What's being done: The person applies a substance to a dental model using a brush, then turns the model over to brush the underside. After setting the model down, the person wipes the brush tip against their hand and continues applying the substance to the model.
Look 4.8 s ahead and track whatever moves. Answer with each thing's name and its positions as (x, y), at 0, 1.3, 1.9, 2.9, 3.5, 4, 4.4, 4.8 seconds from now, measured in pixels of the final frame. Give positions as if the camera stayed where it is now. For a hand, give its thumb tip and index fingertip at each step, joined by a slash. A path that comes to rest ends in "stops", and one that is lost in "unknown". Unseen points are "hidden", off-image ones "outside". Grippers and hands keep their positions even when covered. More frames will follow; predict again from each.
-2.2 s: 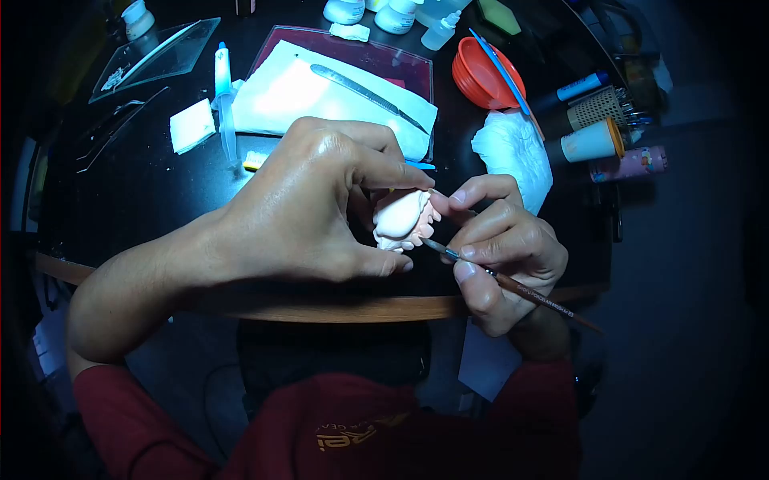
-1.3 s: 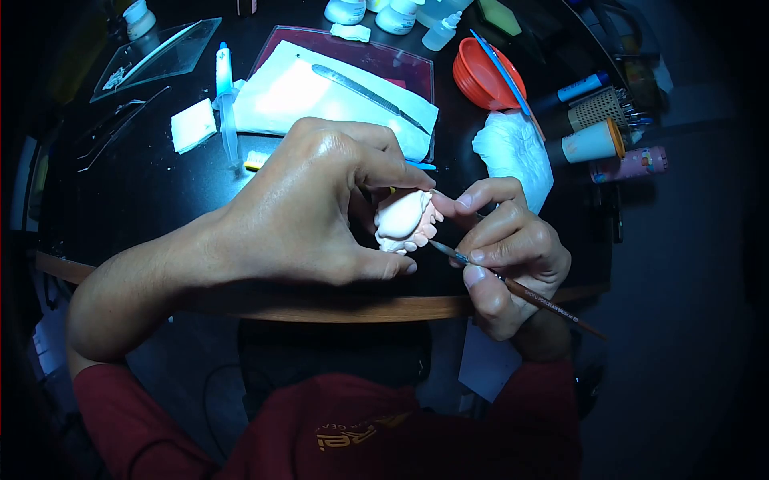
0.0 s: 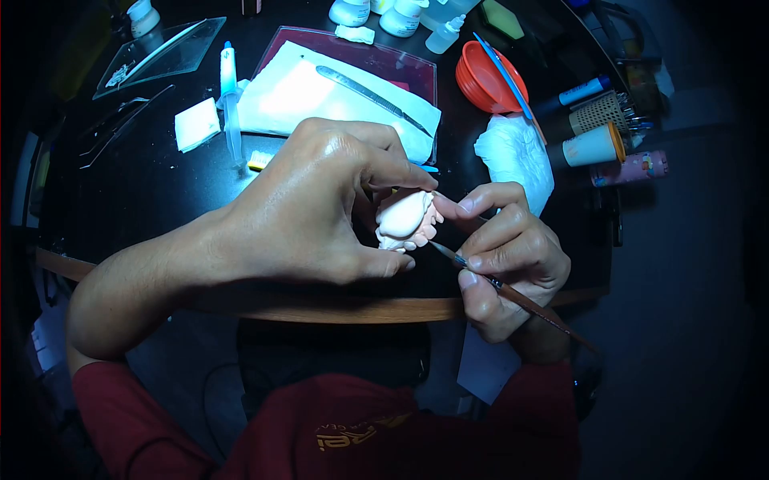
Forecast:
brown-handled fine brush: (513, 295) hidden (507, 303) (501, 303) (501, 306) (502, 307) (499, 310) (494, 309)

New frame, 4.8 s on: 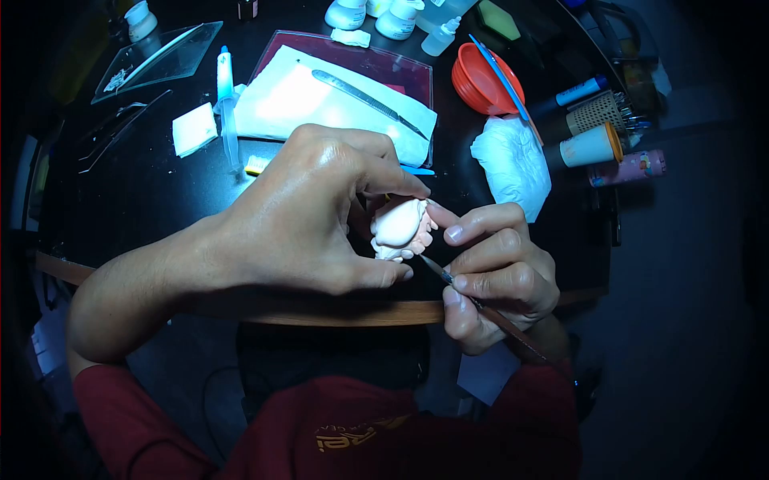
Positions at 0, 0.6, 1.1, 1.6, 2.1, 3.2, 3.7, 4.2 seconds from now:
white and pink dental model: (401, 228) (402, 229) (429, 243) (424, 239) (397, 172) (386, 184) (387, 188) hidden
brown-handled fine brush: (488, 312) (488, 312) (505, 309) (494, 309) (521, 248) (474, 251) (478, 263) (476, 265)
left hand: (391, 266)/(415, 197) (393, 270)/(415, 199) (412, 278)/(444, 236) (410, 272)/(449, 233) (401, 224)/(426, 148) (384, 215)/(413, 159) (383, 215)/(415, 163) unknown
right hand: (449, 282)/(460, 281) (448, 281)/(463, 281) (461, 285)/(486, 276) (453, 284)/(472, 278) (464, 236)/(461, 204) (427, 244)/(442, 216) (439, 243)/(445, 231) (438, 242)/(443, 235)

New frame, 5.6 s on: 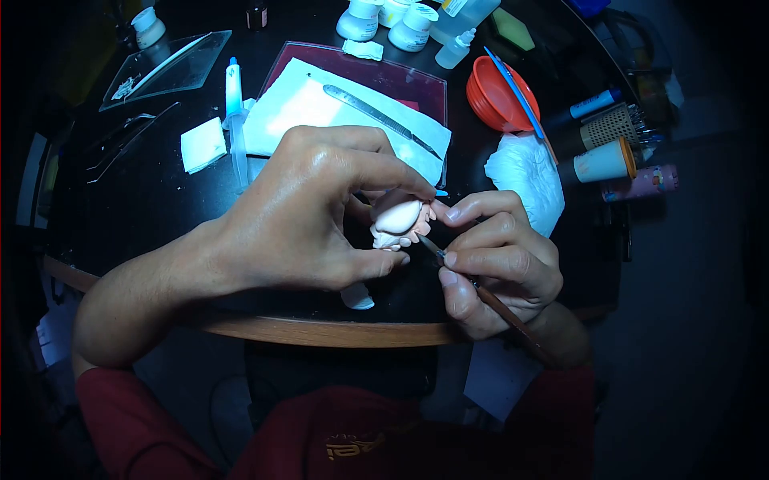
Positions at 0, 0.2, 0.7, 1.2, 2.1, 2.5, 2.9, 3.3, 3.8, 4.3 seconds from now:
white and pink dental model: (401, 221) (400, 220) (401, 222) (400, 226) (398, 229) (397, 233) (396, 236) (395, 237) (404, 228) (396, 234)
left hand: (396, 251)/(424, 194) (397, 252)/(425, 195) (397, 256)/(422, 196) (400, 260)/(418, 197) (403, 269)/(410, 201) (404, 278)/(405, 206) (404, 279)/(404, 207) (402, 278)/(402, 210) (404, 268)/(421, 198) (395, 263)/(390, 207)
right hand: (445, 270)/(452, 263) (443, 271)/(448, 265) (442, 273)/(447, 267) (446, 271)/(455, 262) (446, 280)/(455, 271) (445, 277)/(453, 269) (445, 281)/(452, 273) (443, 282)/(450, 275) (456, 287)/(461, 279) (453, 281)/(462, 272)

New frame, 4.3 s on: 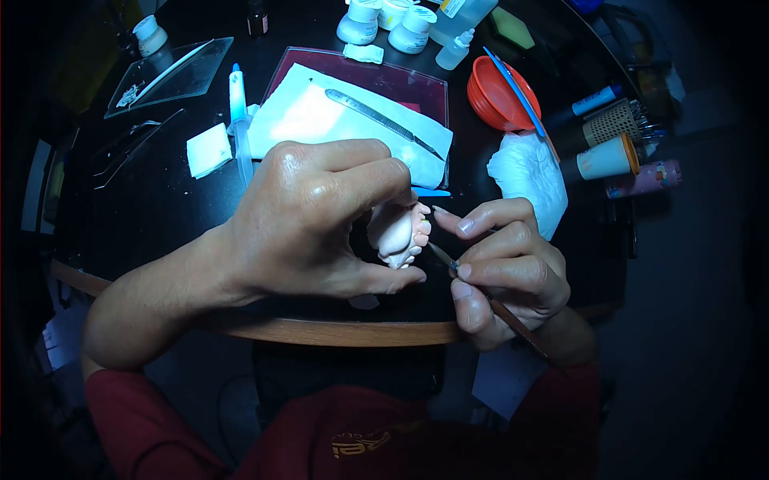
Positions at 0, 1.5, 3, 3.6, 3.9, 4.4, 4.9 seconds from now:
white and pink dental model: (399, 234) (393, 224) (414, 220) stops
left hand: (399, 263)/(392, 207) (410, 245)/(380, 201) (407, 254)/(431, 194) stops
right hand: (455, 279)/(464, 270) (440, 271)/(461, 267) (452, 265)/(468, 263) (456, 264)/(472, 261) (460, 266)/(476, 264) (466, 273)/(481, 271) (462, 266)/(479, 264)

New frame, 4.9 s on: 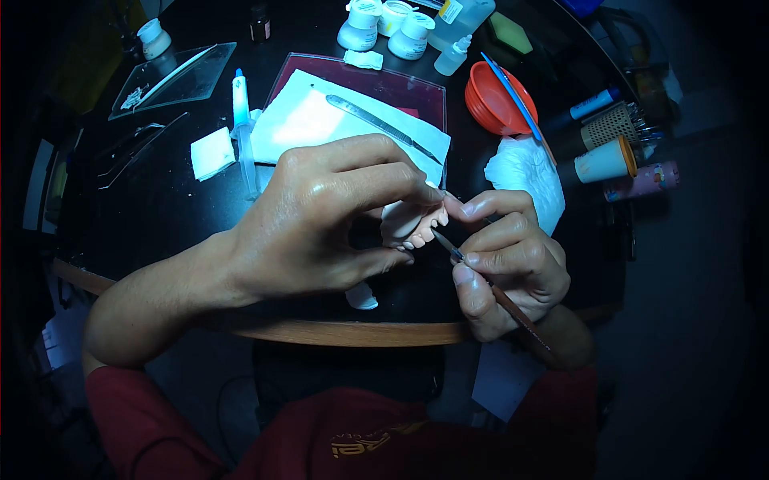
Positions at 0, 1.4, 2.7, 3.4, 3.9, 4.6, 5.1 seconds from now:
white and pink dental model: (412, 223) (409, 222) (414, 225) (402, 234) stops
brown-handled fine brush: (493, 292) (487, 293) (490, 310) (509, 291) (493, 296) (487, 299) (487, 304)
left hand: (404, 255)/(431, 198) (408, 236)/(428, 200) (410, 266)/(428, 201) (400, 268)/(413, 208) (402, 272)/(413, 209) (408, 272)/(404, 213) (409, 273)/(406, 212)
right hand: (457, 267)/(473, 264) (452, 268)/(467, 267) (453, 285)/(466, 280) (463, 269)/(476, 261) (454, 277)/(468, 273) (445, 281)/(459, 276) (447, 285)/(460, 281)

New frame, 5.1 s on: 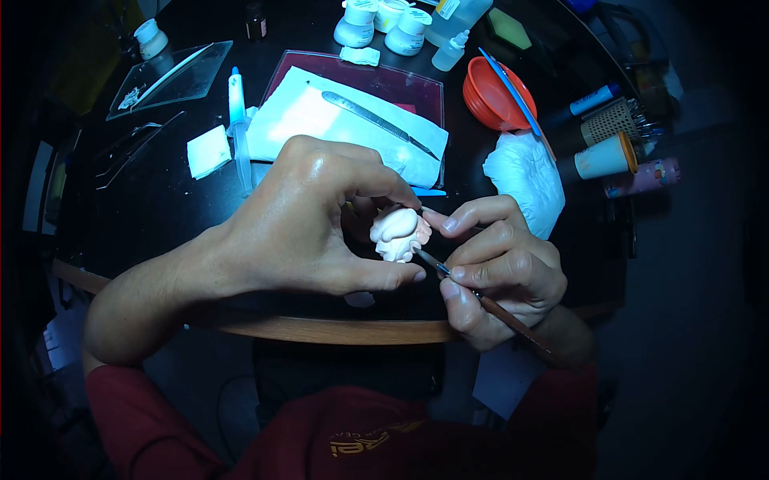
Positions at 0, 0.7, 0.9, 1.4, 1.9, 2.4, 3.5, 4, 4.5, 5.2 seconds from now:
left hand: (405, 270)/(401, 208) (409, 271)/(402, 207) (417, 278)/(411, 210) (415, 281)/(418, 210) (414, 284)/(417, 213) (411, 290)/(410, 221) (406, 290)/(395, 226) (404, 286)/(400, 222) (399, 283)/(400, 218) (395, 302)/(404, 218)

